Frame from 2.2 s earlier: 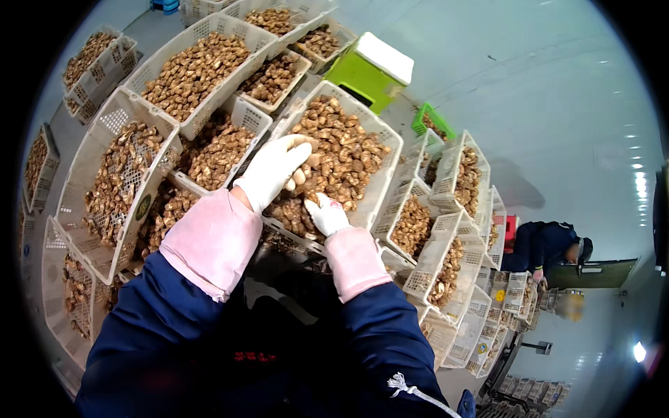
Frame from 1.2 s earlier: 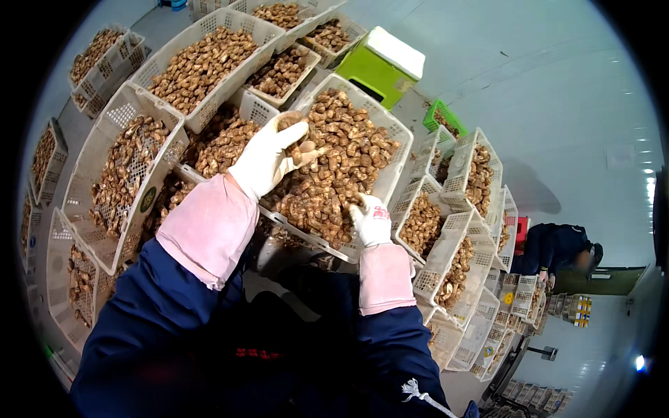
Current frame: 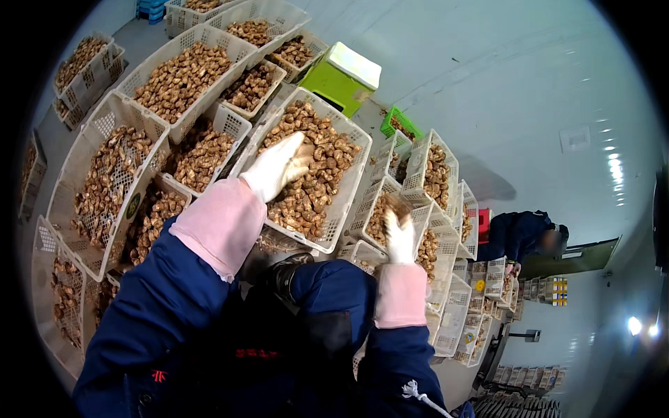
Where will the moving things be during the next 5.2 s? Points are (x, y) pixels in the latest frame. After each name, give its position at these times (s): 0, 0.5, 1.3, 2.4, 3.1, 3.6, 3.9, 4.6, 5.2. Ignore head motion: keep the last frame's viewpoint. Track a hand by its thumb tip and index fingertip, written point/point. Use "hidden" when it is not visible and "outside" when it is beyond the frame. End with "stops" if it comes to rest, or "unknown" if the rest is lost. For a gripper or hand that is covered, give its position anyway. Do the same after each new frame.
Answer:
handful of brown mushrooms: (303, 155) (282, 139) (296, 140) (297, 162) (295, 164) (284, 151) (290, 149) (290, 137) (298, 160)
brown mushroom: (395, 207) (417, 263) hidden hidden hidden hidden hidden hidden hidden
brown mushroom: hidden hidden hidden (311, 162) (320, 166) (388, 205) (423, 326) hidden hidden
brown mushroom with thick stem: hidden hidden hidden hidden hidden hidden hidden (312, 210) (322, 186)
left hand: (301, 134)/(307, 140) (261, 118)/(269, 121) (291, 130)/(293, 129) (298, 157)/(297, 148) (300, 142)/(301, 142) (288, 131)/(292, 135) (290, 131)/(293, 130) (284, 127)/(291, 125) (306, 165)/(301, 153)
right hand: (389, 214)/(394, 206) (401, 263)/(410, 253) (299, 147)/(311, 126) (311, 171)/(323, 153) (315, 172)/(323, 160) (383, 208)/(395, 196) (412, 327)/(435, 323) (307, 214)/(323, 201) (326, 184)/(332, 171)

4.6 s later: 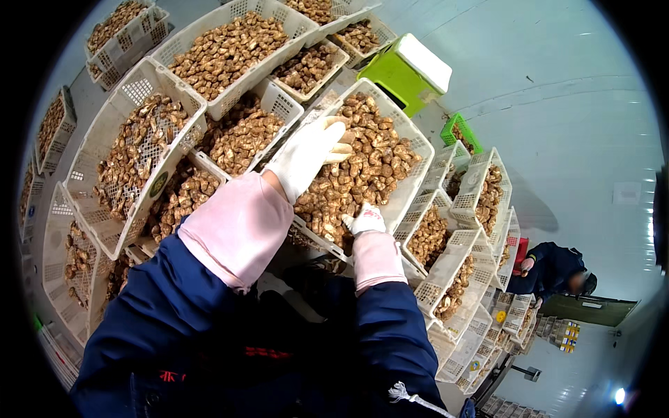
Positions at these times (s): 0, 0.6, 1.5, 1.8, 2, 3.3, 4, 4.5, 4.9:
handful of brown mushrooms: (343, 139) (348, 166) (351, 201) (354, 204) (354, 203) (372, 207) (365, 162) (117, 227) (96, 273)
brown mushroom with thick stem: (352, 212) (369, 194) (372, 202) (374, 205) (376, 208) (384, 221) hidden hidden hidden
left hand: (338, 127)/(346, 124) (357, 176)/(352, 156) (382, 181)/(373, 194) (386, 190)/(374, 204) (383, 188)/(376, 196) (369, 206)/(386, 194) (384, 178)/(381, 151) (110, 235)/(116, 214) (91, 276)/(91, 256)
right hand: (346, 216)/(365, 205) (375, 194)/(383, 179) (376, 209)/(379, 197) (374, 216)/(380, 203) (376, 225)/(375, 209) (382, 232)/(397, 213) (368, 214)/(369, 199) (355, 194)/(364, 175) (372, 196)/(377, 183)

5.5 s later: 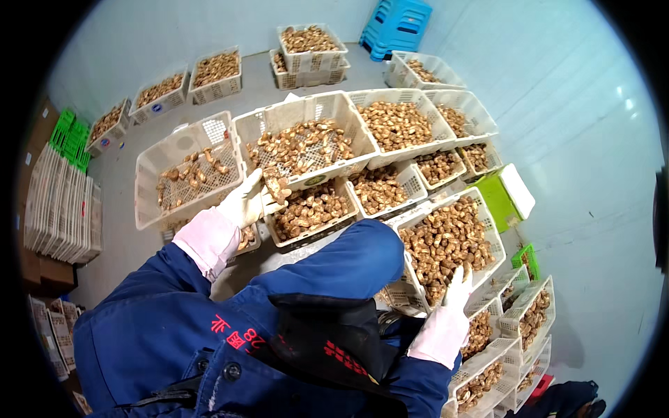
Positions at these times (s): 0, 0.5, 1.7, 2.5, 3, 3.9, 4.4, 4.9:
handful of brown mushrooms: (275, 184) (458, 255) (422, 386) hidden hidden hidden hidden hidden
brown mushroom with pale stem: hidden hidden hidden hidden hidden (426, 268) (451, 227) (450, 208)
left hand: (258, 169)/(277, 174) (469, 237)/(470, 236) (445, 197)/(446, 201) (456, 190)/(459, 194) (457, 191)/(460, 195) (457, 204)/(458, 206) (459, 222)/(456, 222) (463, 216)/(460, 210)
right hand: (461, 268)/(468, 262) (461, 255)/(477, 241) (423, 389)/(429, 386) (443, 276)/(443, 266) (425, 263)/(426, 260) (418, 274)/(427, 267) (448, 239)/(453, 233) (463, 270)/(467, 265)

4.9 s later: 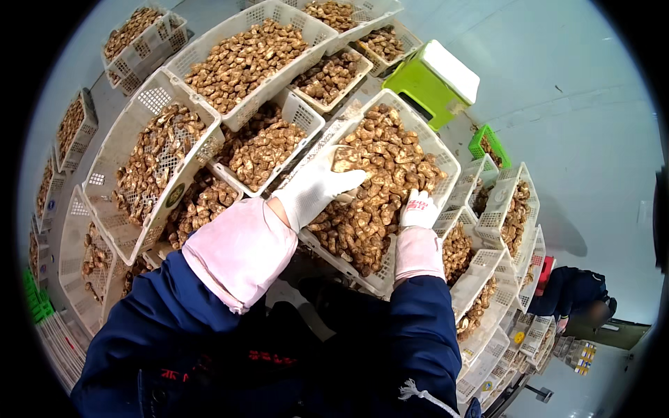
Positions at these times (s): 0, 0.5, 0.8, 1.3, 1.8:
brown mushroom with pale stem: (344, 161) (369, 194) (375, 202) (375, 195) (322, 173)
brown mushroom: hidden (397, 207) (407, 211) (409, 207) (328, 200)
left hand: (369, 172)/(366, 153) (380, 213)/(383, 196) (384, 221)/(393, 204) (389, 215)/(396, 190) (315, 171)/(347, 152)
right hand: (411, 204)/(416, 194) (390, 222)/(412, 191) (397, 220)/(422, 193) (406, 215)/(427, 190) (421, 210)/(437, 180)

